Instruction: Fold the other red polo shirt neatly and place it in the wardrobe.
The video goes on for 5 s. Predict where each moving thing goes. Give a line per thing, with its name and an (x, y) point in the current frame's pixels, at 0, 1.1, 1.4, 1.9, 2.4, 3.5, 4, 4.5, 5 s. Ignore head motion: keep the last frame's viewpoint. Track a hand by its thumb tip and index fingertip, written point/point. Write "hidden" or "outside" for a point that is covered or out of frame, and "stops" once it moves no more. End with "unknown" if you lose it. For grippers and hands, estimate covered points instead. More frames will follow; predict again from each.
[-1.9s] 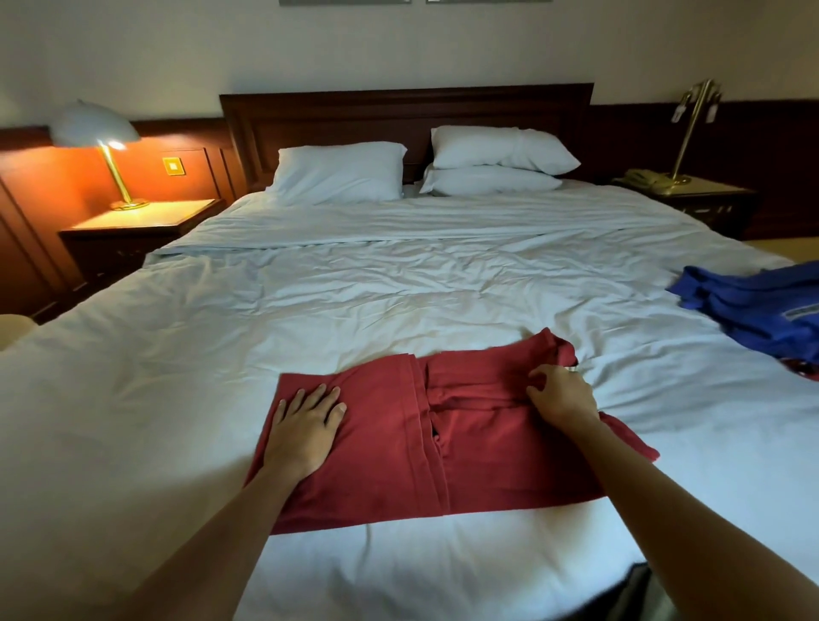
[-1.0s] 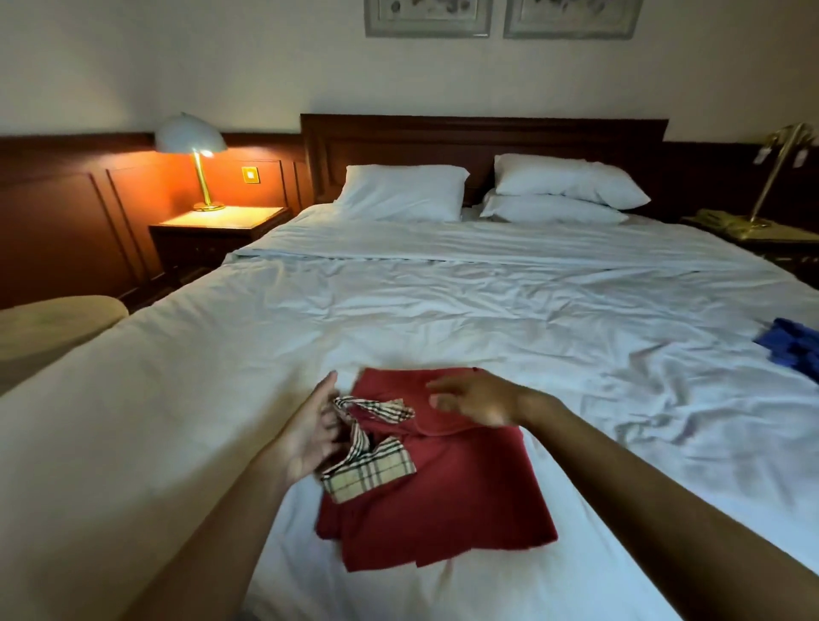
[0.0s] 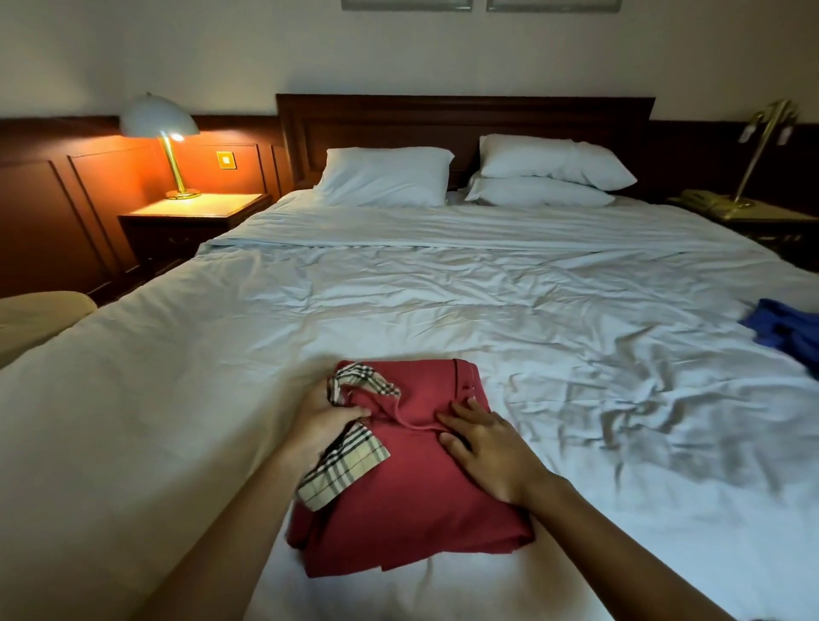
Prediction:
red polo shirt with plaid collar: (412, 471) (447, 417) (491, 454) (480, 472) (476, 480) stops
left hand: (370, 419)/(362, 389) (388, 352)/(385, 320) (419, 366)/(385, 346) (400, 435)/(382, 419) (434, 436)/(423, 411) (402, 364)/(396, 372) (448, 424)/(430, 393) (443, 455)/(419, 415) (393, 436)/(367, 422)
right hand: (437, 437)/(435, 412) (533, 394)/(549, 392) (573, 431)/(577, 444) (560, 477)/(584, 428) (520, 457)/(516, 424) (528, 367)/(542, 385) (518, 445)/(523, 408) (534, 466)/(544, 423) (547, 463)/(569, 426)

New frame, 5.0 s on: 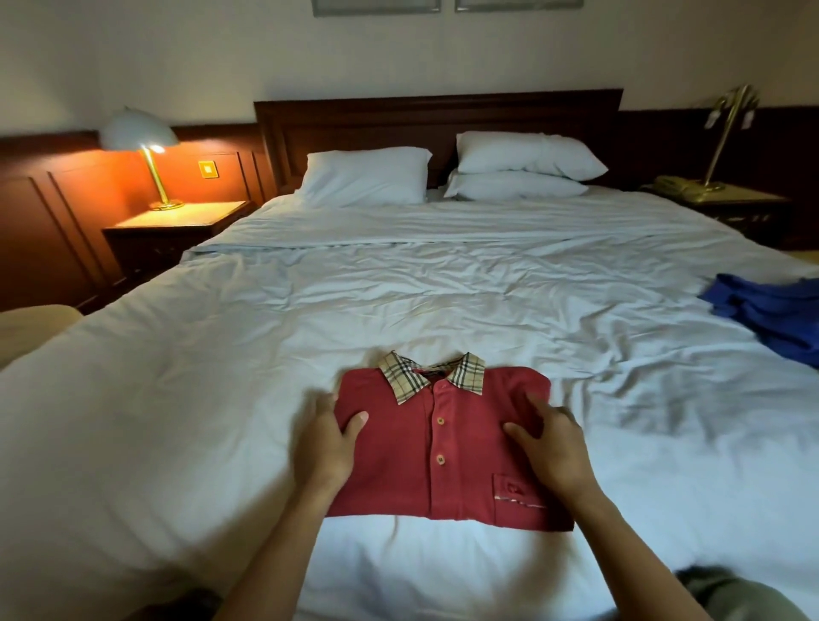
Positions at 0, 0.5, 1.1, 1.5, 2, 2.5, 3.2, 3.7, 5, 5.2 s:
left hand: (364, 414)/(340, 403) (412, 417)/(417, 406) (407, 408)/(402, 413) (427, 398)/(428, 393) (431, 394)/(437, 394) (433, 393)/(434, 391) (441, 401)/(437, 398) (425, 397)/(435, 398) (425, 394)/(426, 388) (428, 391)/(432, 390)
right hand: (505, 428)/(527, 395) (470, 431)/(459, 416) (439, 397)/(448, 398) (449, 394)/(446, 397) (456, 399)/(450, 399) (449, 391)/(445, 391) (455, 392)/(451, 390) (458, 393)/(452, 393) (455, 395)/(453, 393) (451, 387)/(451, 390)

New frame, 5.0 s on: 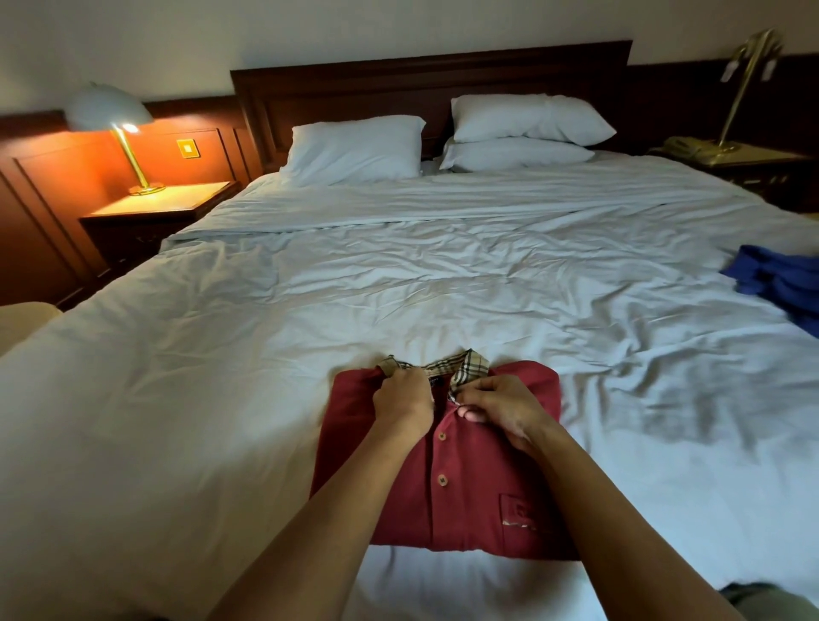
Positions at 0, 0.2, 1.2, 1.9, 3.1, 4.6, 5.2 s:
left hand: (422, 396)/(423, 389) (426, 394)/(430, 391) (434, 398)/(422, 386) (434, 398)/(417, 385) (435, 400)/(415, 395) (435, 396)/(405, 386) (438, 402)/(418, 397)
right hand: (456, 399)/(453, 397) (450, 391)/(451, 394) (444, 391)/(440, 389) (448, 390)/(442, 388) (445, 398)/(434, 400) (446, 393)/(441, 392) (455, 406)/(455, 406)

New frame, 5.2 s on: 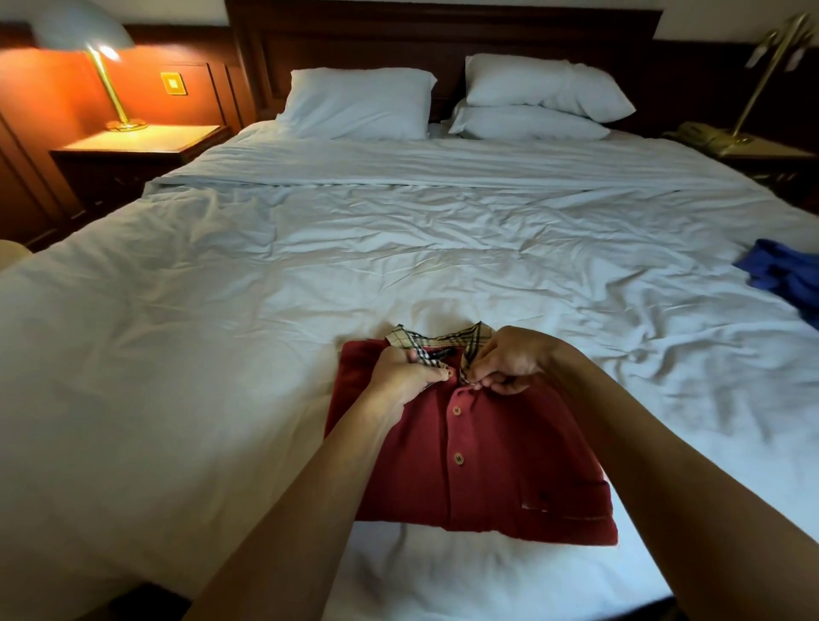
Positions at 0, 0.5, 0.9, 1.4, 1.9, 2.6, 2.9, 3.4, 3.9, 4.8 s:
left hand: (453, 377)/(434, 370) (448, 375)/(425, 366) (448, 374)/(418, 360) (449, 377)/(436, 378) (446, 376)/(428, 370) (456, 377)/(434, 369) (450, 379)/(427, 369) (450, 377)/(432, 370) (439, 375)/(414, 361) (446, 383)/(422, 359)
right hand: (470, 383)/(471, 383) (460, 382)/(459, 374) (461, 381)/(459, 372) (452, 376)/(455, 366) (457, 376)/(458, 370) (457, 377)/(452, 369) (457, 376)/(452, 368) (459, 380)/(454, 370) (445, 386)/(452, 373) (454, 388)/(452, 377)

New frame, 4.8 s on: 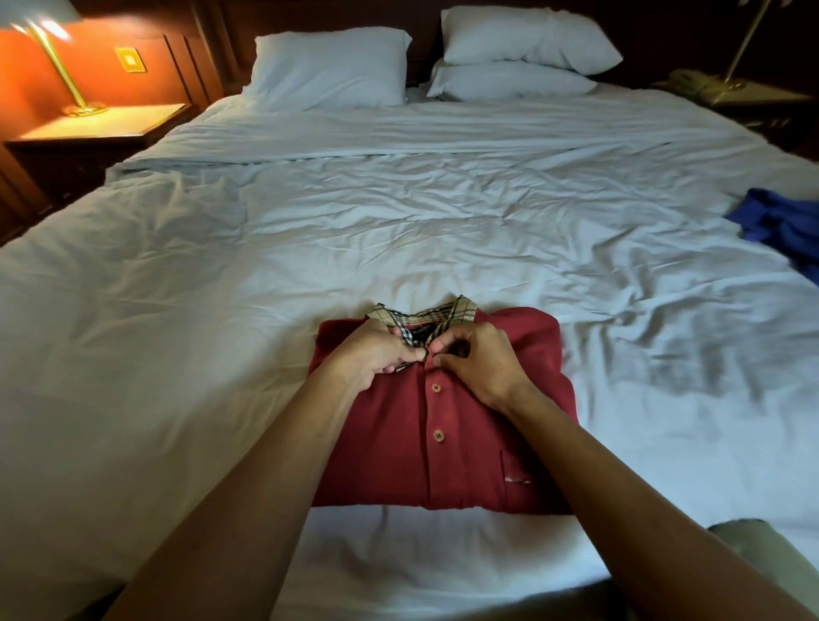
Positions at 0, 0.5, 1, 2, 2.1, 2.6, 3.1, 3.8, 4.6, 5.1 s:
left hand: (427, 359)/(399, 337) (431, 360)/(412, 342) (435, 361)/(419, 346) (431, 359)/(418, 349) (430, 359)/(417, 350) (426, 357)/(415, 344) (438, 359)/(420, 340) (423, 355)/(404, 340) (422, 357)/(399, 342) (430, 357)/(428, 352)
right hand: (434, 364)/(431, 354) (436, 346)/(433, 340) (452, 357)/(446, 336) (442, 364)/(461, 337) (444, 362)/(463, 340) (455, 365)/(459, 340) (459, 364)/(461, 337) (436, 360)/(457, 338) (435, 362)/(449, 331) (436, 361)/(459, 337)

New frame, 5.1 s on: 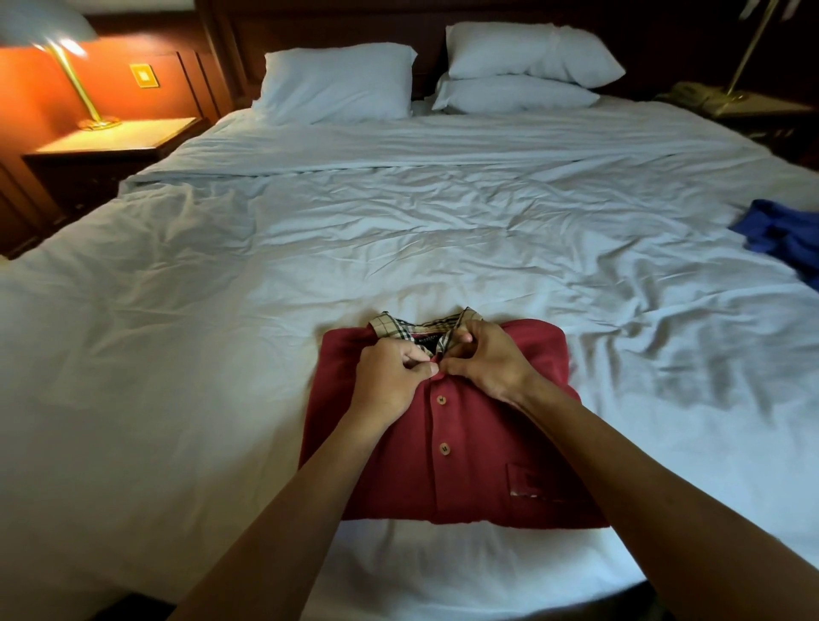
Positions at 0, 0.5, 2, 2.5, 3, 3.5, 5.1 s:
left hand: (437, 367)/(434, 363) (427, 358)/(428, 361) (425, 354)/(425, 359) (434, 367)/(418, 366) (409, 346)/(414, 336) (397, 340)/(379, 321) unknown
right hand: (442, 372)/(465, 348) (444, 371)/(464, 355) (440, 367)/(443, 369) (448, 350)/(443, 351) (457, 322)/(439, 306) (463, 330)/(457, 311) unknown

